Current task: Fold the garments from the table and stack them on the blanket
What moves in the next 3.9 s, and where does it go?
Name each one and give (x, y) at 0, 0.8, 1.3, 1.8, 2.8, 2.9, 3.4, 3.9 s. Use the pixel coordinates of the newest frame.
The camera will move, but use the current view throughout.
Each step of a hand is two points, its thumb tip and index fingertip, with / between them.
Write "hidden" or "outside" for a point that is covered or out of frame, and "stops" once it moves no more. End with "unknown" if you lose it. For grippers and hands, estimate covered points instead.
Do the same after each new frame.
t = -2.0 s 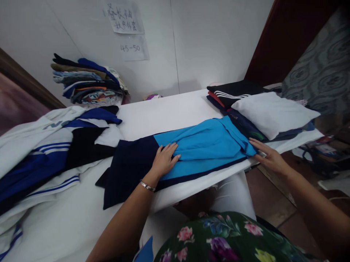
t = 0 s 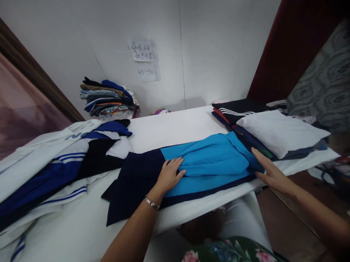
right hand: (255, 169)/(252, 150) (227, 136)/(225, 131) (226, 135)/(224, 136) (219, 137)/(217, 132) (219, 135)/(217, 130) (217, 141)/(215, 136) (227, 131)/(223, 128) (223, 152)/(221, 144)

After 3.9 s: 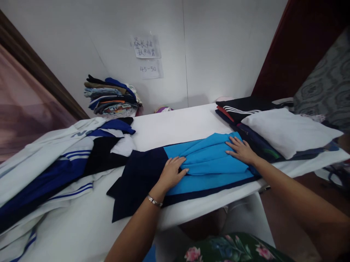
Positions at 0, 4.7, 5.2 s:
navy and light blue jacket: (189, 166) (196, 167) (197, 167)
left hand: (187, 169)/(187, 159) (123, 151)/(126, 155) unknown

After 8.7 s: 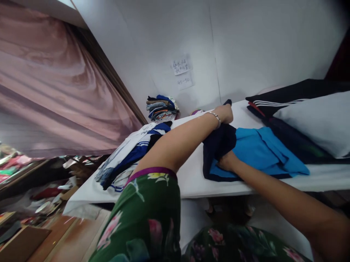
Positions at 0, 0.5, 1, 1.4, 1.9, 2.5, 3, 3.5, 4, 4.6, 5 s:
navy and light blue jacket: (246, 151) (257, 150) (258, 150) (260, 146) (250, 149) (250, 149) (250, 149) (250, 149) (250, 149) (235, 151) (228, 153)
right hand: (212, 160)/(209, 153) (254, 153)/(251, 146) (282, 146)/(264, 140) (307, 150)/(272, 139) (302, 162)/(321, 137) (257, 143)/(258, 133) (249, 135)/(251, 128) (244, 132)/(245, 129) (257, 135)/(261, 129) (267, 150)/(272, 144) (262, 152)/(270, 144)

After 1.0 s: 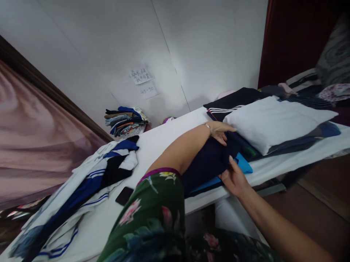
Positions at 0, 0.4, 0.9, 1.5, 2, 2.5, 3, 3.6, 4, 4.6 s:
navy and light blue jacket: (213, 162) (214, 157) (207, 162) (207, 162) (207, 162) (207, 162) (207, 162) (195, 166) (190, 169) (191, 168)
right hand: (229, 155)/(217, 150) (244, 158)/(223, 149) (238, 176)/(244, 153) (216, 150)/(216, 140) (207, 145)/(209, 136) (205, 141)/(207, 137) (214, 144)/(217, 136) (222, 158)/(226, 150) (219, 160)/(225, 150) (219, 162)/(224, 148)

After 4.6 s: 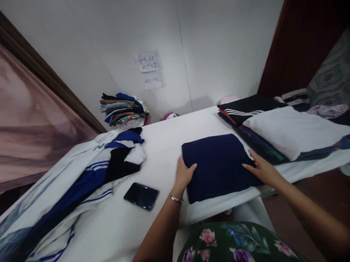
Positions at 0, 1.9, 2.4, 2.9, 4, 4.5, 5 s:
left hand: (194, 163)/(184, 152) (190, 168)/(185, 160) (192, 200)/(195, 179) (185, 204)/(195, 180) (186, 203)/(186, 180) (184, 181)/(182, 172) (188, 146)/(188, 147)
right hand: (243, 162)/(245, 149) (244, 159)/(242, 152) (251, 171)/(252, 160) (250, 173)/(250, 160) (260, 183)/(247, 166) (263, 182)/(253, 162) (224, 136)/(226, 133)

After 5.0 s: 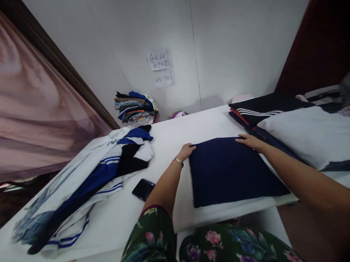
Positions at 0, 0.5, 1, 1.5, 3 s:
navy and light blue jacket: (230, 171) (220, 166) (222, 167) (222, 166) (216, 167)
left hand: (195, 147)/(195, 147) (187, 141)/(188, 144) (186, 140)/(186, 146) (190, 140)/(187, 139) (192, 163)/(196, 167)
right hand: (235, 138)/(237, 135) (224, 135)/(224, 134) (222, 136)/(224, 135) (222, 135)/(222, 130) (250, 166)/(244, 158)

